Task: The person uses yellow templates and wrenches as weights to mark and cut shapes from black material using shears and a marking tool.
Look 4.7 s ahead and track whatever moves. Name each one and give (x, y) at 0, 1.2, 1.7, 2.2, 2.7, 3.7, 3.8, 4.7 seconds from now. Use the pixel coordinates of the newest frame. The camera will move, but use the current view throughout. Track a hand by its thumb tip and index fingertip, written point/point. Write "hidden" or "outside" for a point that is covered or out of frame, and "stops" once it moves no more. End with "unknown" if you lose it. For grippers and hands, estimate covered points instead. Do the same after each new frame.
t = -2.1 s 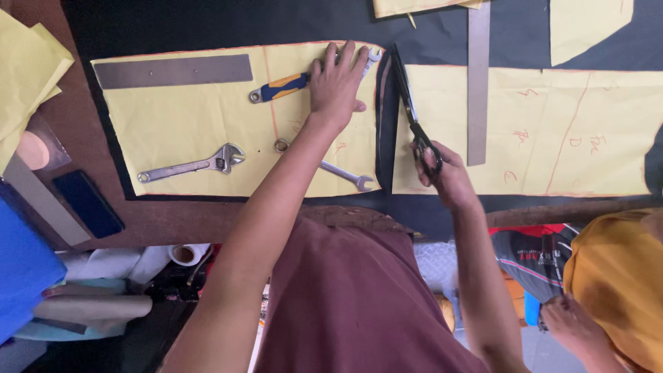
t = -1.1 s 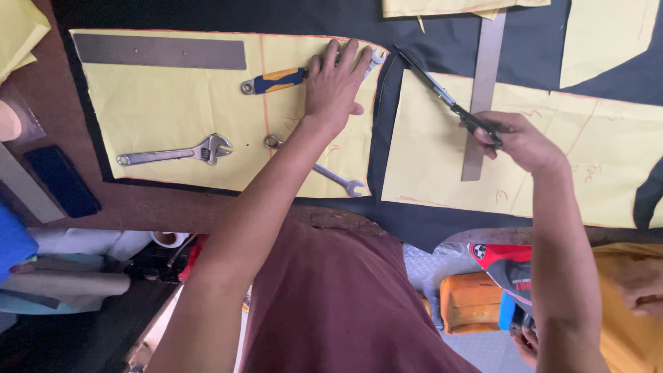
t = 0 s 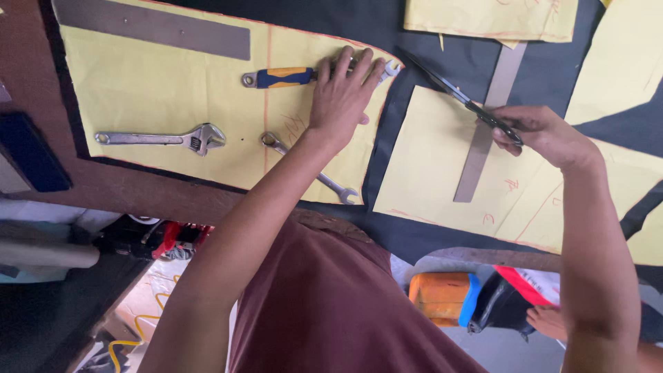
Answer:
black-handled shears: (470, 105) (451, 55) (424, 44) (384, 33) (353, 17) outside outside outside
left hand: (361, 121)/(380, 59) (370, 124)/(380, 60) (369, 110)/(379, 60) (368, 94)/(374, 63) (369, 109)/(362, 52) (313, 98)/(278, 31) (313, 99)/(278, 33) (235, 75)/(165, 25)
right hand: (497, 135)/(484, 124) (527, 84)/(484, 64) (494, 68)/(464, 54) (465, 54)/(434, 41) (442, 33)/(410, 21) (379, 10)/outside (366, 8)/outside (325, 12)/(309, 4)

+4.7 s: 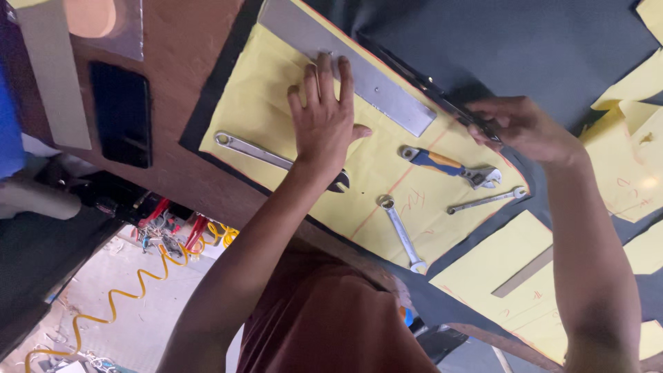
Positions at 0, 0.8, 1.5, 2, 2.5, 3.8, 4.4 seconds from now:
black-handled shears: (440, 94) (386, 42) (370, 21) (547, 231) (582, 318) (581, 348) (581, 348)
short wide metal bar with two holes: (348, 70) (348, 70) (348, 70) (348, 70) (369, 36) (610, 253) (488, 240)
left hand: (367, 133)/(340, 60) (367, 128)/(339, 51) (373, 128)/(350, 53) (376, 114)/(357, 40) (390, 76)/(417, 42) outside (491, 265)/(511, 250)
right hand: (485, 136)/(468, 111) (445, 77)/(418, 65) (415, 70)/(396, 48) (511, 244)/(506, 231) (534, 304)/(556, 309) (517, 345)/(534, 331) (502, 308)/(512, 297)

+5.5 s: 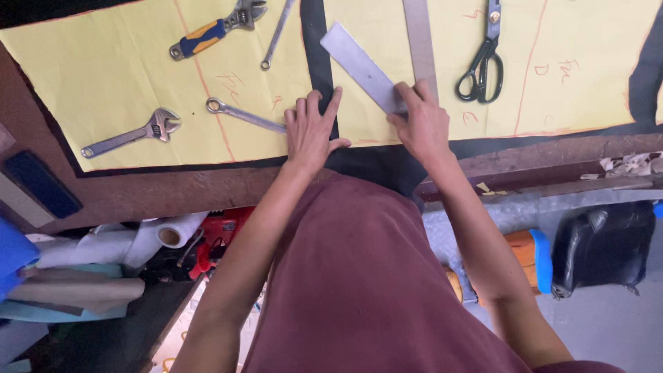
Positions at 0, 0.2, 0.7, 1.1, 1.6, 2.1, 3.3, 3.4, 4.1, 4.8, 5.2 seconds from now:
black-handled shears: (491, 36) (491, 36) (491, 36) (491, 36) (491, 36) (484, 38) (379, 156) (385, 150) (389, 176) (379, 159) (376, 142)
short wide metal bar with two holes: (381, 88) (392, 99) (430, 113) (425, 111) (439, 120) stops
left hand: (347, 142)/(340, 86) (344, 138)/(336, 81) (353, 130)/(358, 101) (324, 112)/(325, 90) (299, 142)/(296, 131) (315, 177)/(311, 166) (321, 181)/(320, 178) (323, 184)/(322, 180) (305, 186)/(304, 177) (315, 182)/(316, 170) (311, 190)/(315, 175)
right hand: (391, 116)/(400, 84) (408, 127)/(412, 97) (455, 126)/(440, 102) (453, 122)/(444, 98) (381, 118)/(375, 106) (496, 75)/(511, 54) (444, 154)/(419, 149) (446, 143)/(425, 141) (431, 183)/(426, 180) (434, 155)/(416, 153) (425, 138)/(412, 129)

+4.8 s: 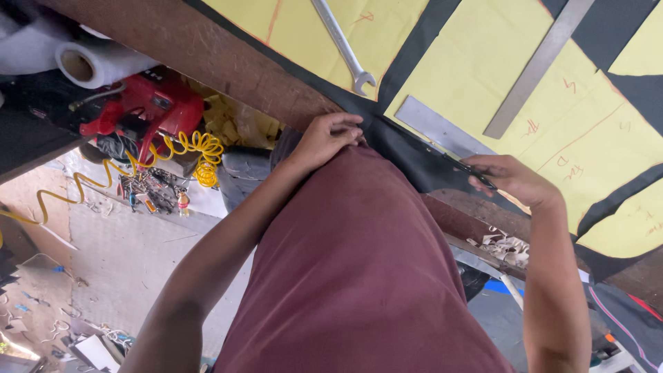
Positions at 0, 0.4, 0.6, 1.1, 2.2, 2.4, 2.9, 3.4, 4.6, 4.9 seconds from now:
black-handled shears: (445, 157) (453, 140) (454, 138) (452, 145) (370, 166) (366, 165) (363, 164) (362, 163) (357, 148) (353, 137)
left hand: (355, 132)/(359, 120) (350, 139)/(360, 126) (349, 140)/(361, 127) (347, 138)/(356, 127) (320, 113)/(349, 96) (319, 112)/(348, 96) (320, 112)/(345, 95) (318, 110)/(343, 95) (312, 106)/(344, 93) (310, 106)/(343, 93)
right hand: (477, 181)/(459, 168) (481, 163)/(467, 145) (480, 160)/(469, 140) (477, 168)/(466, 149) (367, 210)/(366, 195) (362, 205)/(361, 189) (355, 202)/(358, 186) (355, 202)/(358, 186) (347, 187)/(350, 172) (338, 180)/(340, 166)

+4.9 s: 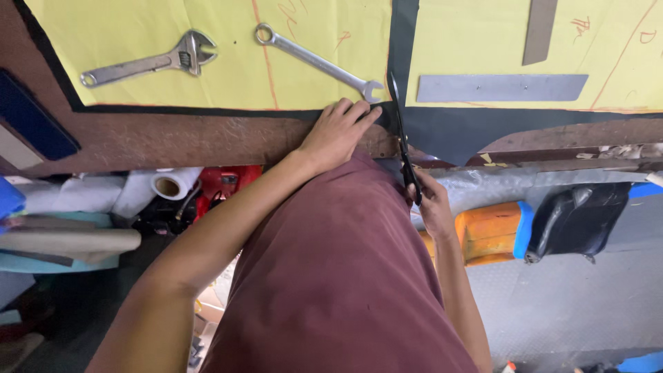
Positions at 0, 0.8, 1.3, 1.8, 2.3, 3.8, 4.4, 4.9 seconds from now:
black-handled shears: (404, 147) (397, 128) (397, 123) (440, 125) (508, 127) (530, 100) (535, 93) (524, 93)
left hand: (352, 137)/(377, 111) (356, 143)/(377, 122) (356, 145)/(376, 126) (362, 142)/(378, 122) (396, 158)/(392, 142) (433, 134)/(428, 124) (434, 148)/(443, 119) (434, 147)/(446, 118)
right hand: (408, 188)/(404, 172) (393, 173)/(389, 159) (391, 166)/(388, 151) (443, 171)/(436, 159) (560, 149)/(529, 132) (580, 113)/(554, 94) (586, 104)/(559, 87) (582, 99)/(549, 90)

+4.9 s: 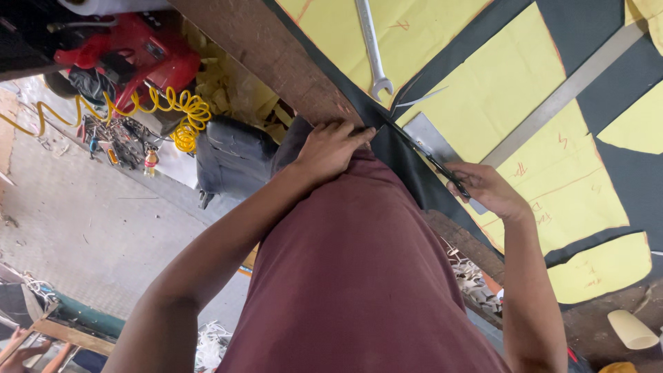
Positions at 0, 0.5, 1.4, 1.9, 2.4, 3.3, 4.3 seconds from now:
black-handled shears: (429, 159) (420, 152) (401, 142) (403, 141) (393, 133) (386, 115) (430, 68)
narrow strip of black material: hidden hidden (365, 121) (366, 115) (354, 106) (342, 101) (175, 69)
left hand: (348, 147)/(373, 131) (348, 148)/(373, 132) (355, 151)/(377, 136) (343, 104)/(339, 96) (345, 95)/(349, 96) (340, 108)/(341, 113) (152, 85)/(148, 91)
right hand: (456, 189)/(443, 169) (449, 182)/(434, 161) (423, 164)/(409, 148) (418, 168)/(411, 151) (411, 164)/(400, 147) (405, 141)/(394, 122) (424, 107)/(417, 102)

